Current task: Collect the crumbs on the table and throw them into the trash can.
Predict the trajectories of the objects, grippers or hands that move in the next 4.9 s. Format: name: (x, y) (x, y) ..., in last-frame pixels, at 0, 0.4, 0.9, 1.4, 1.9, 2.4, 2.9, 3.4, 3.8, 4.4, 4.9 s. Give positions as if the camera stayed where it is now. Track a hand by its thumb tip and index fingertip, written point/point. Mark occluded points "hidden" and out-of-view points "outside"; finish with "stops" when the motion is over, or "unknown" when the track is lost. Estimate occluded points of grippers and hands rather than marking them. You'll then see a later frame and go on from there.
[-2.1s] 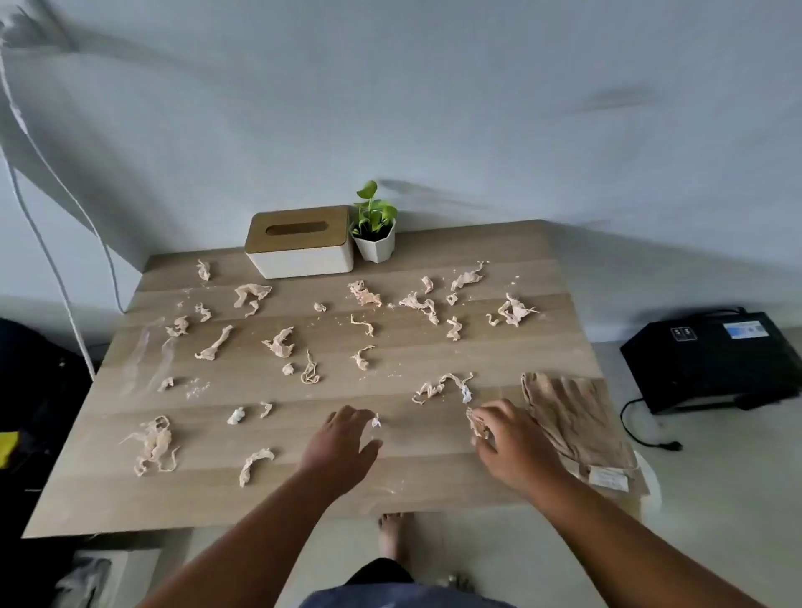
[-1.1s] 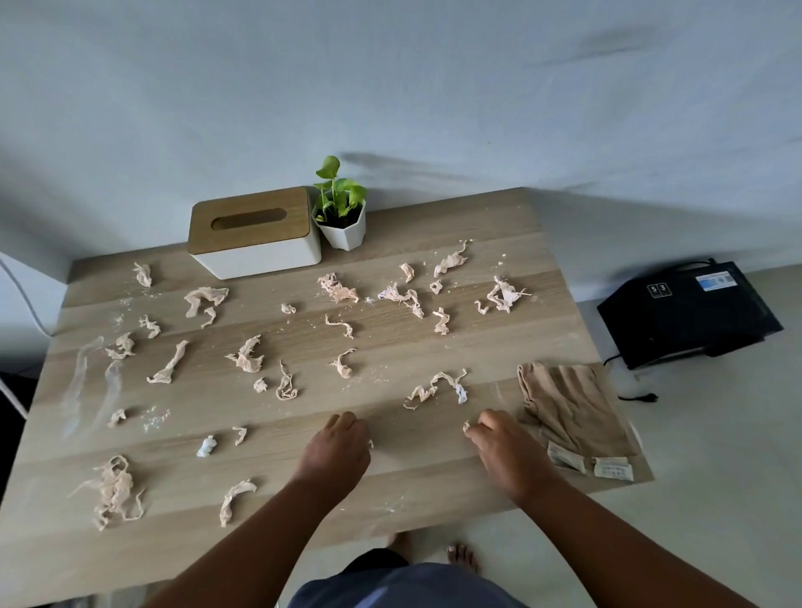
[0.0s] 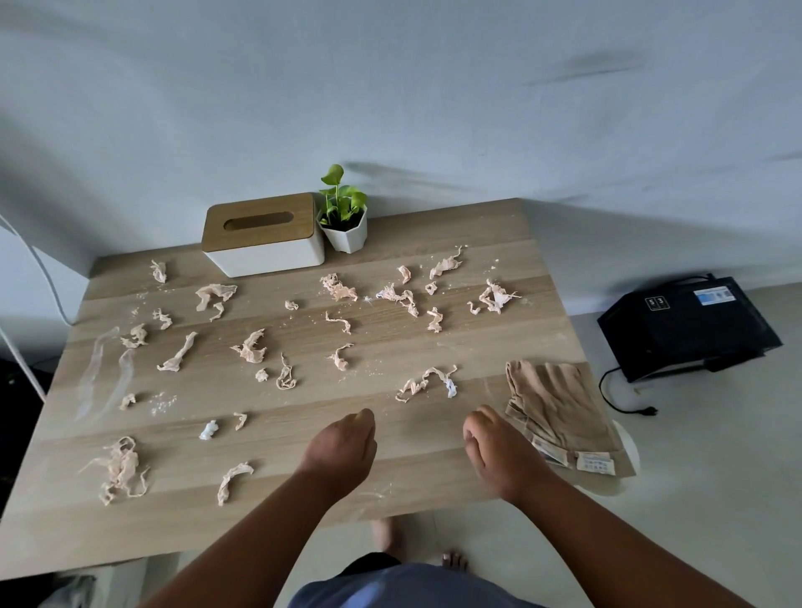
twisted tissue strip with white tip: (427, 380) (427, 380) (427, 380) (427, 380) (427, 380) (403, 374) (419, 374) (435, 375) (449, 376) stops
left hand: (366, 434)/(365, 437) (363, 434)/(368, 437) (370, 403)/(364, 407) (397, 398)/(386, 373) (362, 365)/(335, 353) (354, 360)/(333, 366) (353, 361)/(337, 380) (349, 354)/(341, 356) (357, 350)/(344, 358) (343, 346)/(333, 349) (339, 343)/(327, 342)
right hand: (473, 439)/(472, 443) (482, 445)/(455, 437) (458, 418)/(462, 423) (432, 418)/(455, 388) (411, 410)/(434, 361) (404, 378)/(416, 371) (403, 380)/(423, 376) (414, 364)/(429, 357) (434, 342)/(437, 343) (462, 375)/(449, 357) (442, 378)/(470, 384)

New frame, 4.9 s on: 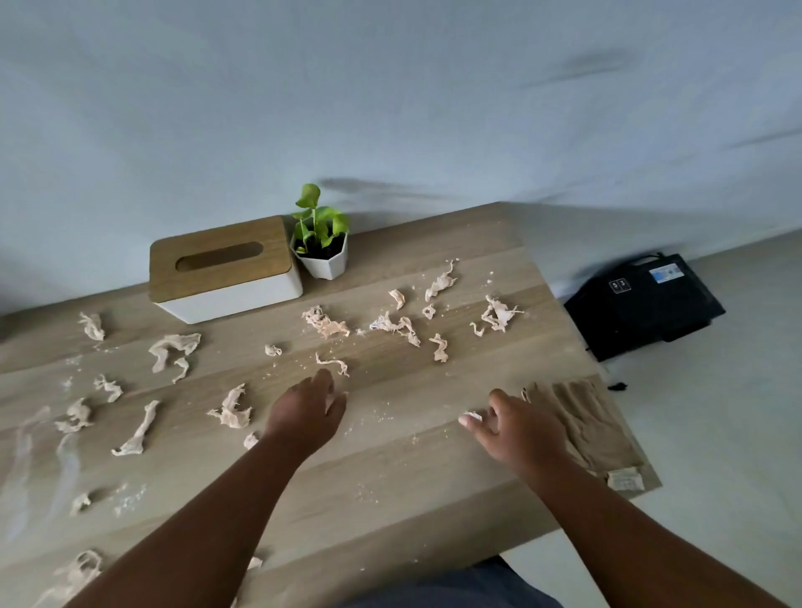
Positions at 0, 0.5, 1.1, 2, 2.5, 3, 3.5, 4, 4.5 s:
twisted tissue strip with white tip: (474, 416) (473, 412) (480, 396) hidden hidden hidden hidden hidden hidden
left hand: (342, 393)/(327, 393) (351, 376)/(329, 360) (327, 377)/(322, 377) (331, 384)/(328, 389) (315, 398)/(341, 379) (343, 354)/(324, 372) (341, 336)/(308, 317) (343, 329)/(310, 324) (324, 325)/(310, 325)
right hand: (465, 418)/(497, 422) (463, 421)/(482, 415) (492, 426)/(488, 415) (489, 415)/(464, 391) (486, 404)/(456, 375) (442, 372)/(463, 383) (431, 359)/(454, 340) (429, 358)/(446, 344) (441, 347)/(451, 348)

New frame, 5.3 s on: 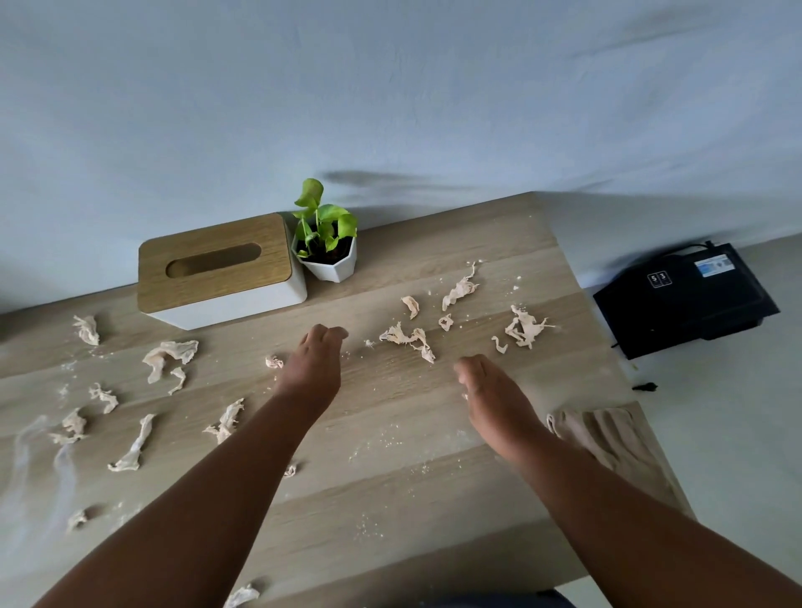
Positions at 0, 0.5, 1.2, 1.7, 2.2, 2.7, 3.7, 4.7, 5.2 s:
ragged twisted tissue piece: (409, 340) (409, 340) (409, 340) (418, 344) (411, 335) (402, 359) hidden hidden hidden
spiky tissue clump: (526, 327) (526, 327) (526, 327) (526, 327) (526, 327) (526, 327) (526, 327) (516, 327) (510, 322)
left hand: (321, 359)/(338, 337) (352, 380)/(358, 382) (421, 374)/(385, 345) (443, 363)/(395, 347) (413, 343)/(394, 341) (398, 365)/(395, 361) (398, 354)/(413, 355) (455, 326)/(409, 303) (432, 317)/(422, 319)
right hand: (490, 398)/(462, 375) (515, 427)/(484, 390) (520, 391)/(520, 390) (500, 356)/(501, 336) (499, 352)/(504, 356) (511, 371)/(507, 359) (539, 378)/(522, 370) (500, 332)/(531, 316) (523, 320)/(528, 324)

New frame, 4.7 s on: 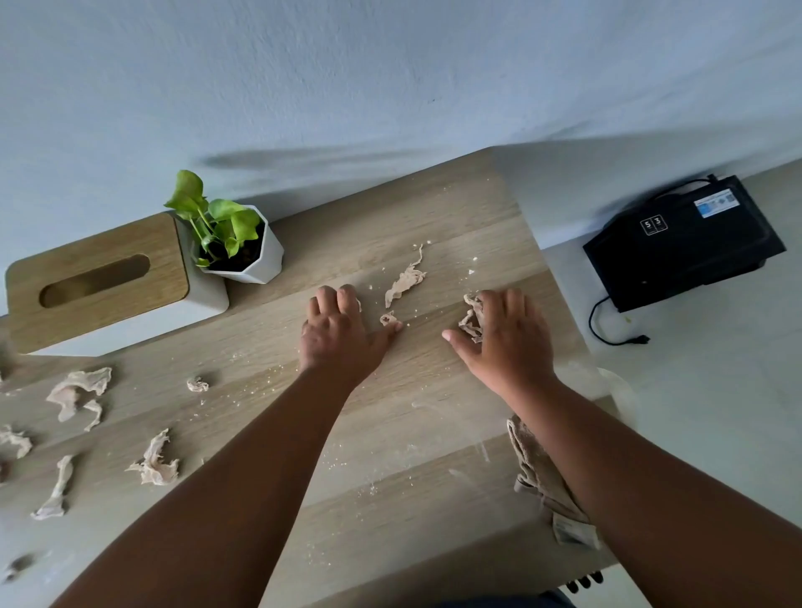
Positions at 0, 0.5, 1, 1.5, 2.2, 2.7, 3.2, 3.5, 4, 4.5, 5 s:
spiky tissue clump: (472, 317) (467, 310) (466, 297) hidden hidden hidden hidden hidden hidden hidden hidden
tiny curled tissue scrap: (390, 320) (388, 334) (385, 350) hidden hidden hidden hidden hidden hidden hidden hidden
left hand: (400, 326)/(346, 302) (372, 317)/(363, 319) (378, 353)/(373, 352) (285, 393)/(278, 418) (167, 366)/(165, 377) (193, 373)/(177, 382) (202, 372)/(190, 387) (198, 397)/(195, 417) (241, 447)/(253, 439) (344, 456)/(348, 461) (499, 530)/(486, 556)
right hand: (451, 330)/(488, 306) (477, 312)/(485, 315) (475, 306)/(470, 299) (418, 290)/(424, 296) (400, 260)/(418, 273) (403, 284)/(424, 276) (403, 305)/(423, 308) (409, 338)/(424, 348) (446, 417)/(436, 418) (518, 472)/(506, 487) (627, 545)/(611, 564)

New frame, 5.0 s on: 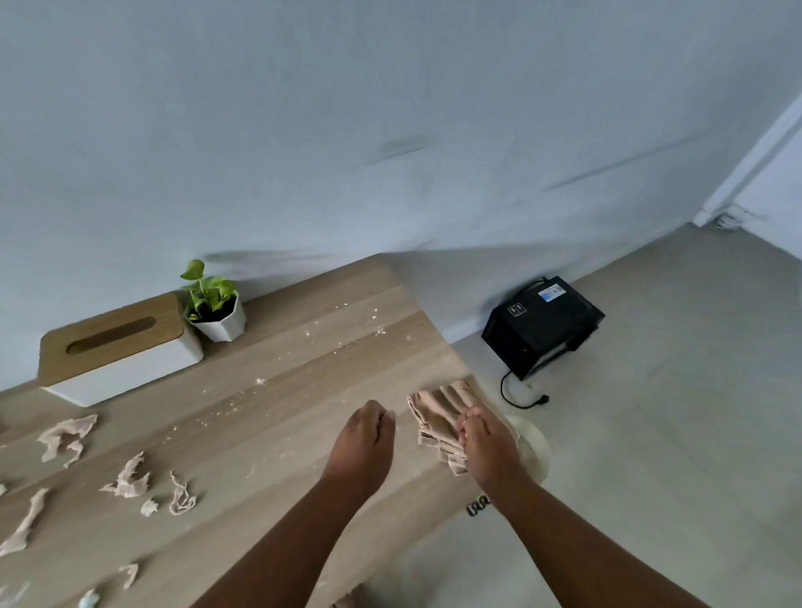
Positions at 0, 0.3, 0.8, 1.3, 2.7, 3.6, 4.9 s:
left hand: (388, 411)/(382, 431) (468, 436)/(469, 457) (579, 463)/(587, 479) (598, 416)/(602, 428) (544, 422)/(543, 415) (530, 420)/(528, 418) (500, 390)/(500, 383)
right hand: (468, 417)/(457, 424) (531, 499)/(544, 480) (701, 506)/(686, 507) (697, 459)/(689, 459) (587, 426)/(583, 423) (561, 424)/(554, 421) (542, 362)/(539, 365)

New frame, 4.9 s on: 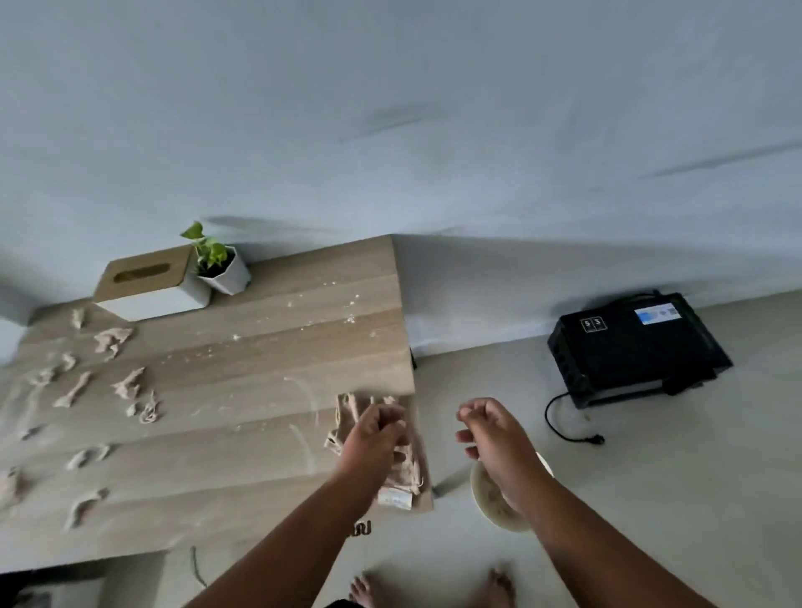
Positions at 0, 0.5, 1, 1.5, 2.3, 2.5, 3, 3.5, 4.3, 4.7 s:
left hand: (399, 427)/(403, 419) (230, 490)/(230, 484) (83, 516)/(81, 506) (86, 507)/(86, 495) (48, 481)/(51, 487) (38, 474)/(31, 485) (27, 467)/(15, 479) (29, 473)/(42, 464) (77, 468)/(92, 450) (71, 458)/(80, 457)
right hand: (465, 414)/(460, 415) (319, 459)/(311, 459) (202, 478)/(200, 473) (149, 452)/(160, 425) (152, 412)/(148, 413) (156, 412)/(149, 409) (132, 406)/(137, 416) (146, 413)/(140, 415) (119, 416)/(132, 407) (131, 404)/(141, 407)

